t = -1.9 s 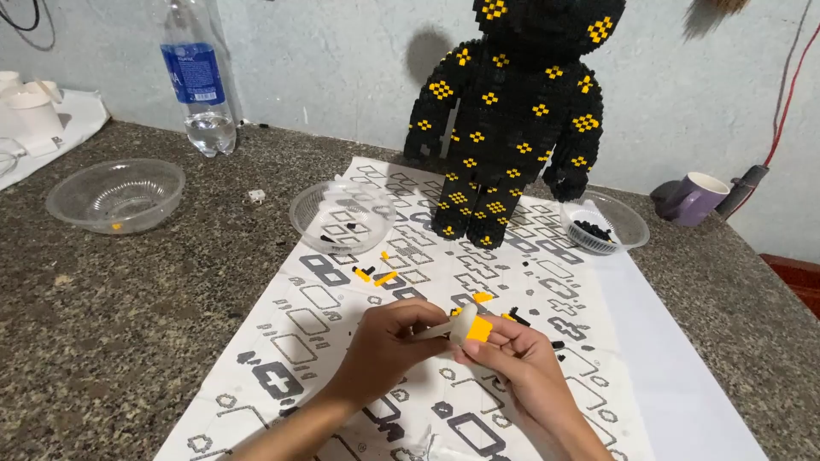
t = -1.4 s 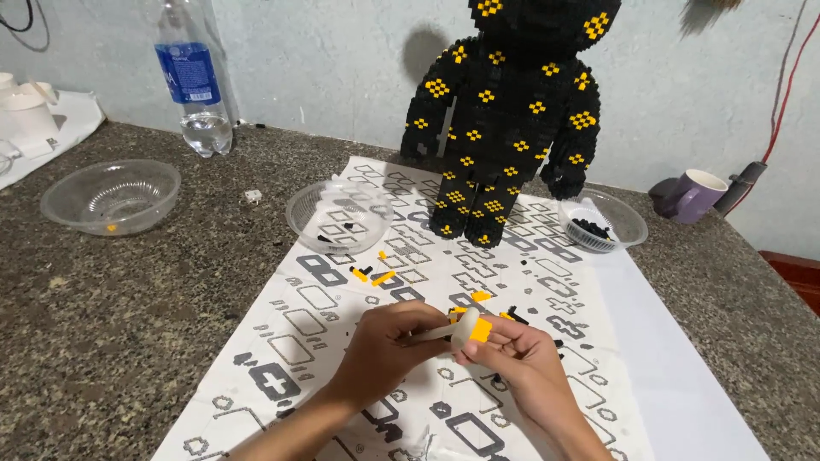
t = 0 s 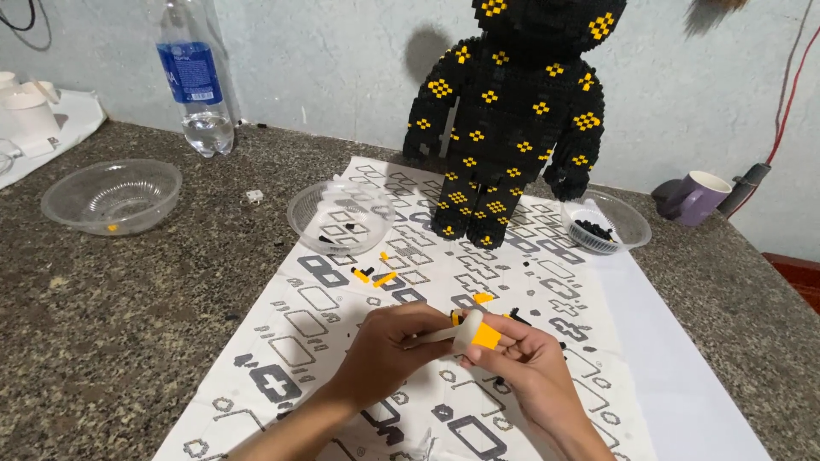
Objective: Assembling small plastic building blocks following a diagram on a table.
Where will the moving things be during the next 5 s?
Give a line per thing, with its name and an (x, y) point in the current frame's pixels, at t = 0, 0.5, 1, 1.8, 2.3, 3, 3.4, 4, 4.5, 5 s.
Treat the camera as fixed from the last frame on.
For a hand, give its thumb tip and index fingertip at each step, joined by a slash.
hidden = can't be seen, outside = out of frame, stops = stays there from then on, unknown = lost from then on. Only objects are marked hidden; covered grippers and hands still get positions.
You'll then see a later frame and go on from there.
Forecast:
small white plastic hammer: (457, 333) (459, 333) (461, 336) (453, 331) (438, 302) (440, 307) (442, 312) (433, 315) (460, 302) (445, 332)
small yellow and black block assembly: (486, 336) (487, 336) (488, 337) (482, 335) (468, 334) (467, 333) (465, 336) (457, 345) stops
left hand: (457, 343)/(457, 336) (459, 344)/(462, 337) (455, 347)/(461, 334) (449, 342)/(455, 331) (444, 321)/(451, 320) (457, 339)/(455, 327) (449, 336)/(451, 332) (423, 328)/(430, 309) (443, 316)/(459, 295) (438, 340)/(451, 341)
right hand: (466, 352)/(463, 316) (469, 354)/(462, 313) (468, 354)/(458, 318) (465, 350)/(459, 323) (470, 340)/(460, 327) (468, 334)/(463, 331) (463, 338)/(458, 336) (446, 355)/(445, 333) (451, 356)/(452, 346) (450, 357)/(450, 349)

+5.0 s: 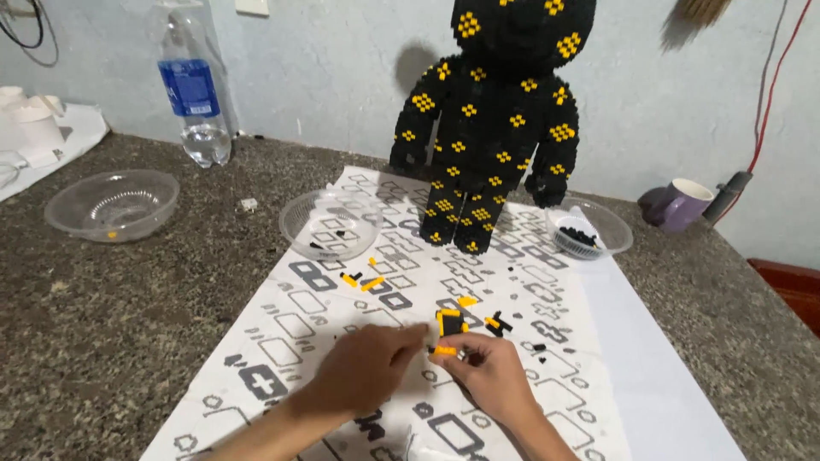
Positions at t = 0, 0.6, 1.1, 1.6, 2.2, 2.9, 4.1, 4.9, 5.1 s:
small white plastic hammer: (427, 333) (421, 299) (429, 316) (436, 328) (429, 335) (428, 319) (441, 297) (445, 308) (447, 306)
small yellow and black block assembly: (443, 351) (444, 350) (443, 352) (442, 350) (443, 350) (443, 352) (461, 316) (464, 324) (462, 314)
left hand: (420, 340)/(433, 341) (413, 315)/(385, 342) (421, 329)/(428, 331) (420, 341)/(428, 340) (417, 342)/(432, 336) (419, 333)/(422, 329) (446, 316)/(451, 301) (452, 324)/(453, 316) (455, 322)/(456, 294)
right hand: (434, 358)/(434, 350) (434, 358)/(435, 349) (434, 360)/(434, 352) (434, 359)/(432, 345) (435, 357)/(432, 346) (437, 360)/(434, 350) (456, 326)/(456, 323) (473, 329)/(469, 316) (465, 330)/(469, 308)

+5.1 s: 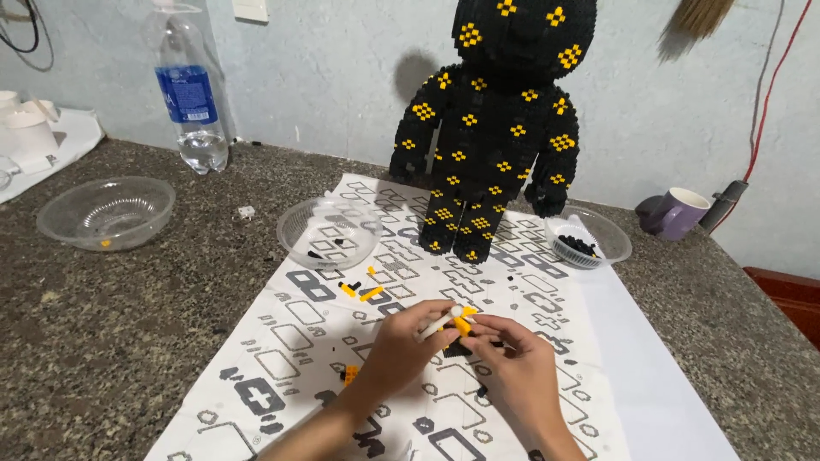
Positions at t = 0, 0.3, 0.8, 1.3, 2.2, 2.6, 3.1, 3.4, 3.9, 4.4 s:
small white plastic hammer: (446, 318) (443, 313) (451, 323) (448, 324) (448, 317) (443, 315) (457, 332) (458, 343) (446, 338) (439, 327)
small yellow and black block assembly: (461, 327) (459, 332) (462, 340) (461, 341) (466, 335) (466, 339) (466, 343) (467, 342) (457, 343) (455, 346)
left hand: (454, 334)/(455, 306) (450, 335)/(451, 335) (460, 334)/(460, 318) (448, 339)/(442, 350) (451, 333)/(456, 335) (450, 332)/(449, 346) (457, 343)/(453, 335) (456, 353)/(460, 336) (444, 350)/(443, 334) (445, 338)/(443, 345)
right hand: (465, 343)/(469, 320) (458, 350)/(470, 308) (467, 343)/(466, 326) (470, 341)/(465, 326) (470, 346)/(465, 320) (462, 357)/(464, 323) (477, 347)/(468, 329) (473, 343)/(462, 331) (459, 350)/(451, 331) (461, 349)/(454, 336)

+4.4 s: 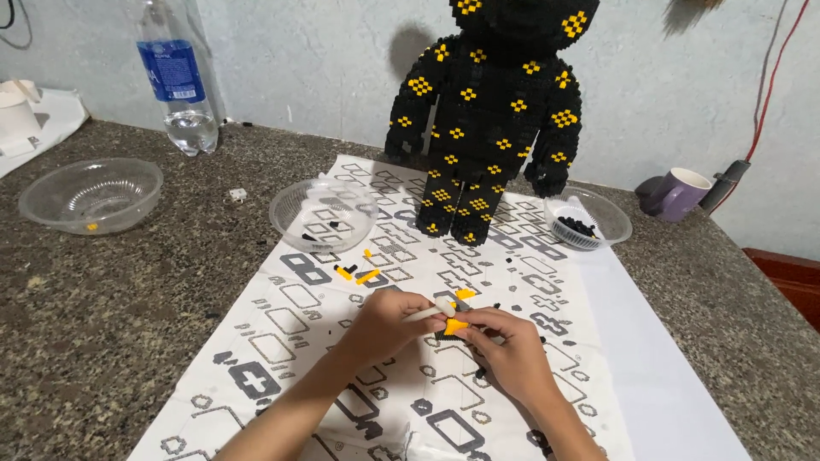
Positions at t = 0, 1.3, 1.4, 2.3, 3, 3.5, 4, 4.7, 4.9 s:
small white plastic hammer: (437, 309) (429, 307) (430, 307) (405, 321) (411, 323) (410, 329) (412, 324) (410, 341) (407, 334)
small yellow and black block assembly: (454, 328) (450, 328) (450, 328) (426, 351) stops
left hand: (443, 320)/(441, 327) (440, 340)/(444, 317) (444, 336)/(444, 317) (416, 327)/(399, 352) (409, 325)/(402, 345) (403, 330)/(390, 358) (412, 325)/(402, 348) (404, 342)/(407, 360) (398, 340)/(403, 356)
right hand: (460, 331)/(452, 318) (462, 330)/(453, 313) (457, 328)/(447, 318) (422, 358)/(419, 348) stops

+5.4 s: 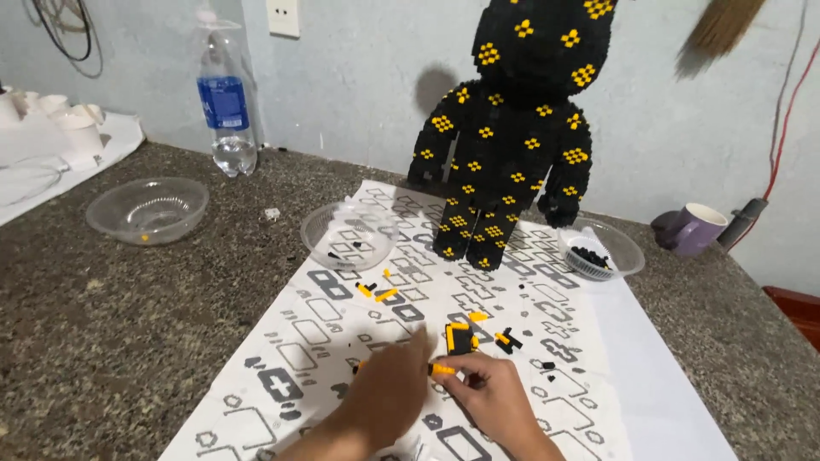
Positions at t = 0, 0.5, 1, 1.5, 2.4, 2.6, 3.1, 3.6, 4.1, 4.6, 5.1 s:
small white plastic hammer: (429, 336) (426, 344) (425, 350) (426, 346) (427, 350) (430, 349) (424, 333) (433, 349) (429, 345) (425, 339) (430, 357)
left hand: (422, 355)/(425, 331) (423, 373)/(419, 333) (426, 352)/(417, 333) (426, 350)/(425, 350) (430, 347)/(424, 372) (431, 347)/(429, 367) (420, 339)/(416, 364) (426, 355)/(427, 374) (428, 346)/(426, 372) (421, 345)/(414, 376) (434, 353)/(427, 385)

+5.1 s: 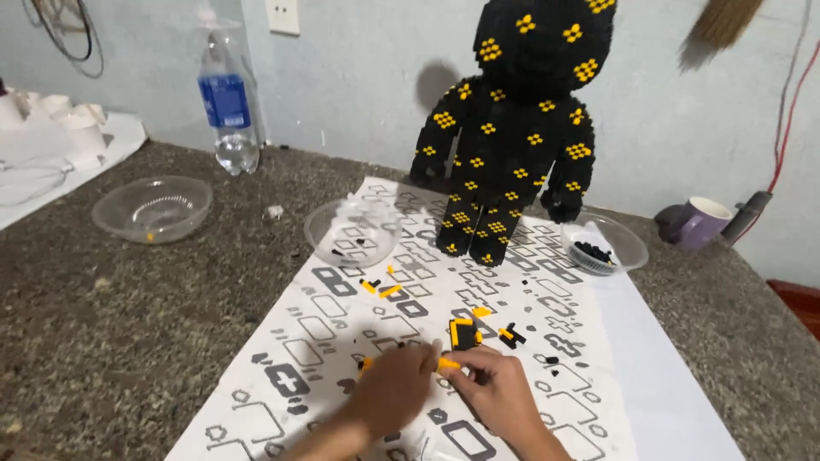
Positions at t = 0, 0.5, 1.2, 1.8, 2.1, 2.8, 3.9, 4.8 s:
small white plastic hammer: (434, 352) (431, 339) (407, 329) (419, 334) (442, 310) (459, 322) stops
small yellow and black block assembly: (447, 364) (446, 370) (448, 359) (457, 346) (466, 347) (471, 343) stops
left hand: (438, 348)/(431, 380) (430, 339)/(423, 372) (402, 327)/(386, 359) (419, 340)/(420, 368) (453, 337)/(463, 297) (472, 337)/(475, 314) (466, 332)/(464, 320) (464, 339)/(467, 324)
right hand: (443, 370)/(439, 359) (442, 376)/(439, 362) (446, 355)/(440, 348) (465, 347)/(458, 334) (474, 349)/(458, 329) (482, 337)/(473, 328) (480, 346)/(473, 330) (477, 348)/(471, 333)

